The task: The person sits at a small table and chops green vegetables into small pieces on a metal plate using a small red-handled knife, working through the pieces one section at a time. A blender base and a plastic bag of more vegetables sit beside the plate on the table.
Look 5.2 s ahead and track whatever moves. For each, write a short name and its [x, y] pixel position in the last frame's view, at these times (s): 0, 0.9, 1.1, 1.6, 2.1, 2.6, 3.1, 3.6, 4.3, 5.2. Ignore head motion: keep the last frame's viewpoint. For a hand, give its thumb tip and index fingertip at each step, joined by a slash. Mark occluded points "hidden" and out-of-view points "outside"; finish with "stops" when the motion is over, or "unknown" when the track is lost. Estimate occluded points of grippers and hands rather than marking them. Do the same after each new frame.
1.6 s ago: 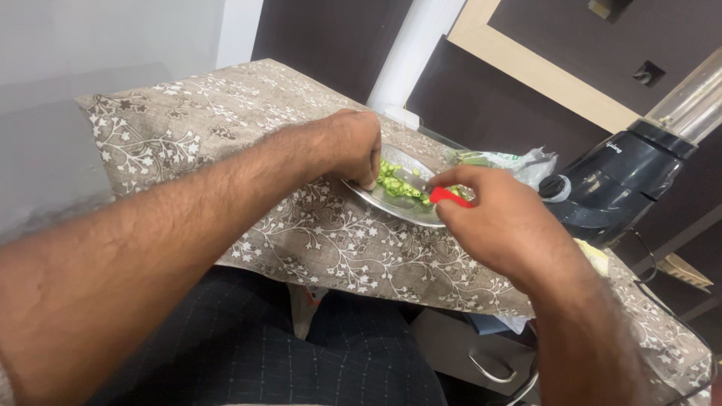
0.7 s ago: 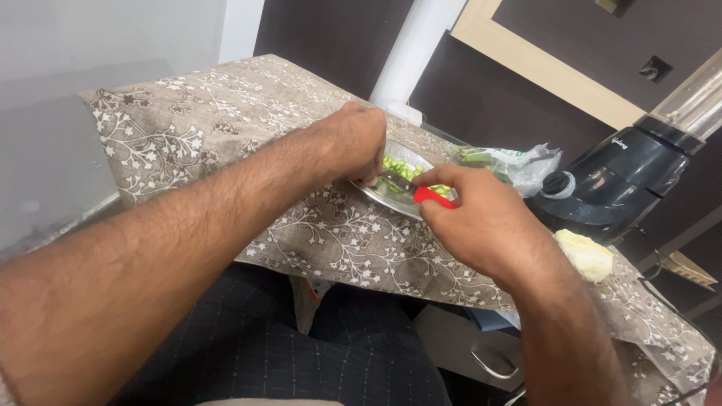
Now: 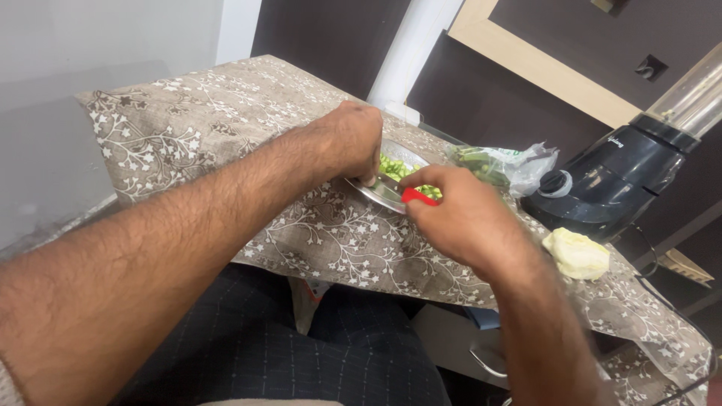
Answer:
left hand: [371, 185]/[369, 172] [370, 182]/[369, 170] [368, 180]/[365, 162] [370, 181]/[363, 162] [369, 181]/[362, 154] [369, 186]/[364, 170] [371, 188]/[362, 164] [371, 179]/[369, 147] stops
right hand: [408, 204]/[406, 189] [414, 207]/[409, 192] [423, 210]/[417, 198] [427, 214]/[414, 199] [422, 214]/[418, 199] [423, 207]/[423, 184] [418, 213]/[416, 194] [417, 209]/[417, 189] [410, 204]/[413, 185] [408, 210]/[410, 187]

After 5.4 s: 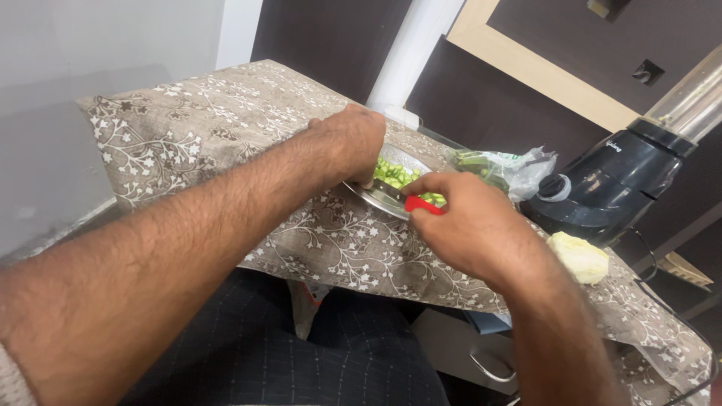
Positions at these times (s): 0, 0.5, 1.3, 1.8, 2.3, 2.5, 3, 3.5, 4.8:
small red-handled knife: [410, 202] [410, 205] [423, 198] [431, 192] [414, 197] [412, 199] [433, 194] [424, 199] [407, 200]
left hand: [368, 188]/[365, 152] [366, 188]/[364, 153] [368, 189]/[362, 159] [368, 190]/[362, 155] [367, 189]/[362, 157] [367, 190]/[361, 157] [380, 184]/[376, 170] [378, 191]/[374, 179] [378, 190]/[370, 170]
right hand: [414, 217]/[408, 201] [425, 227]/[406, 202] [429, 213]/[428, 197] [431, 203]/[437, 184] [424, 216]/[421, 194] [416, 215]/[418, 197] [438, 209]/[438, 184] [429, 212]/[427, 190] [412, 211]/[411, 193]

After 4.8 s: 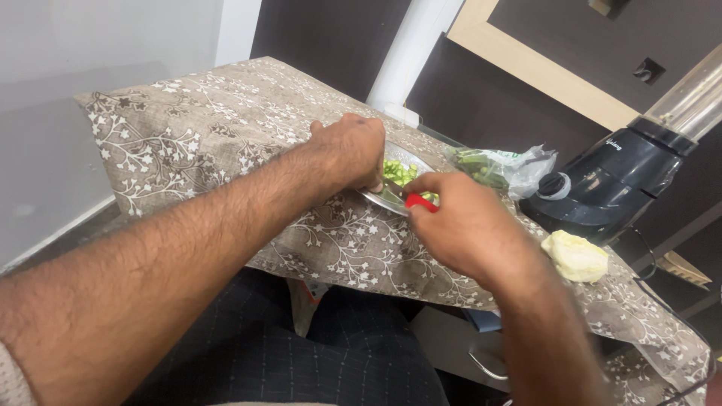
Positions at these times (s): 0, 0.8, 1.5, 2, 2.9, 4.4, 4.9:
small red-handled knife: [410, 198] [418, 205] [426, 197] [416, 198] [413, 200] [423, 192] [434, 195]
left hand: [380, 189]/[373, 168] [379, 187]/[372, 152] [372, 182]/[372, 164] [373, 187]/[368, 152] [371, 184]/[368, 152] [377, 184]/[371, 148] [373, 188]/[370, 145]
right hand: [414, 210]/[414, 192] [428, 218]/[419, 204] [427, 207]/[426, 187] [422, 211]/[419, 191] [417, 214]/[418, 195] [432, 208]/[427, 185] [438, 206]/[439, 189]

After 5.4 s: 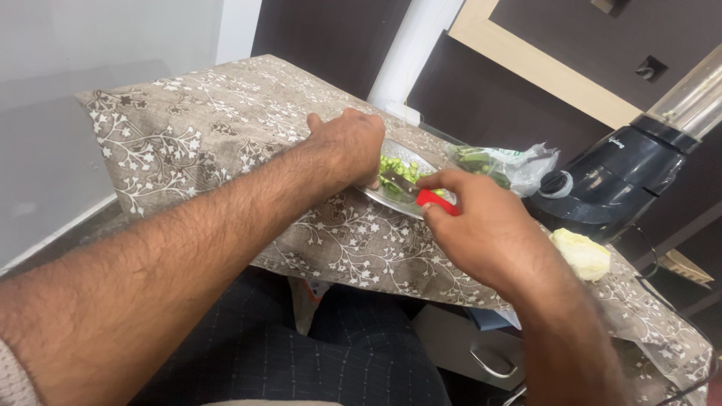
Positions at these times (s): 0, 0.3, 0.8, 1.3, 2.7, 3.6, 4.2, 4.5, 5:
left hand: [375, 187]/[369, 149] [377, 188]/[370, 142] [376, 185]/[371, 136] [377, 185]/[373, 139] [366, 180]/[372, 147] [372, 184]/[373, 141] stops
right hand: [431, 212]/[425, 189] [422, 213]/[420, 192] [413, 210]/[411, 189] [411, 209]/[415, 190] [430, 209]/[428, 187] [423, 209]/[414, 196] [422, 214]/[409, 199] [420, 214]/[415, 200] [430, 212]/[423, 194]

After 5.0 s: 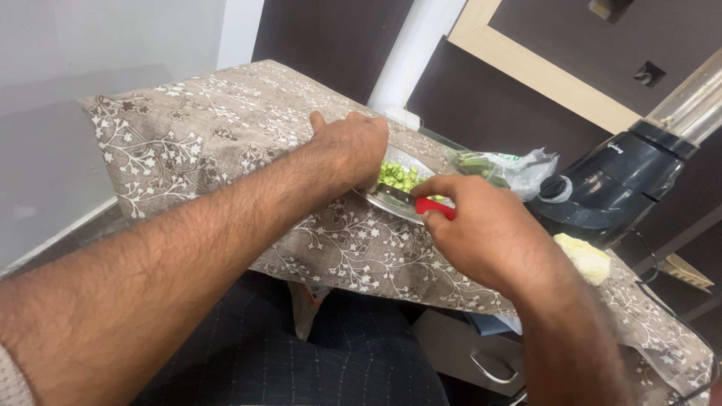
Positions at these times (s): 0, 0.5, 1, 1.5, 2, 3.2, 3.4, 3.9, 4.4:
small red-handled knife: [419, 203] [433, 197] [417, 199] [406, 201] [404, 199] [422, 201] [433, 196] [409, 201] [405, 200]
right hand: [427, 218]/[420, 199] [438, 213]/[432, 192] [423, 212]/[424, 193] [413, 216]/[415, 196] [408, 212]/[408, 196] [432, 215]/[418, 196] [432, 206]/[435, 188] [411, 213]/[414, 197] [411, 214]/[413, 194]

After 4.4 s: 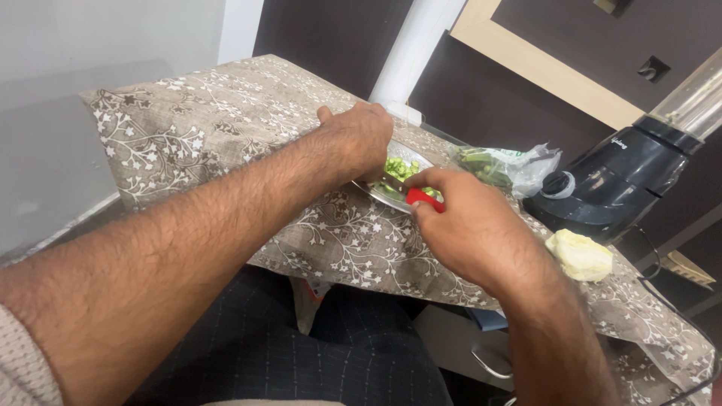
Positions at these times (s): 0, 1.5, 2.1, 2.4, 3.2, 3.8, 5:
small red-handled knife: [411, 193] [416, 198] [436, 191] [444, 189] [426, 190] [421, 196] [413, 195]
left hand: [371, 181]/[368, 144] [372, 178]/[367, 127] [372, 171]/[375, 127] [375, 176]/[380, 127] [377, 180]/[376, 130] [376, 181]/[376, 155] [375, 184]/[370, 127]
right hand: [416, 207]/[418, 187] [433, 220]/[416, 197] [439, 201]/[440, 182] [448, 203]/[447, 181] [428, 201]/[429, 184] [431, 210]/[426, 190] [416, 208]/[420, 189]

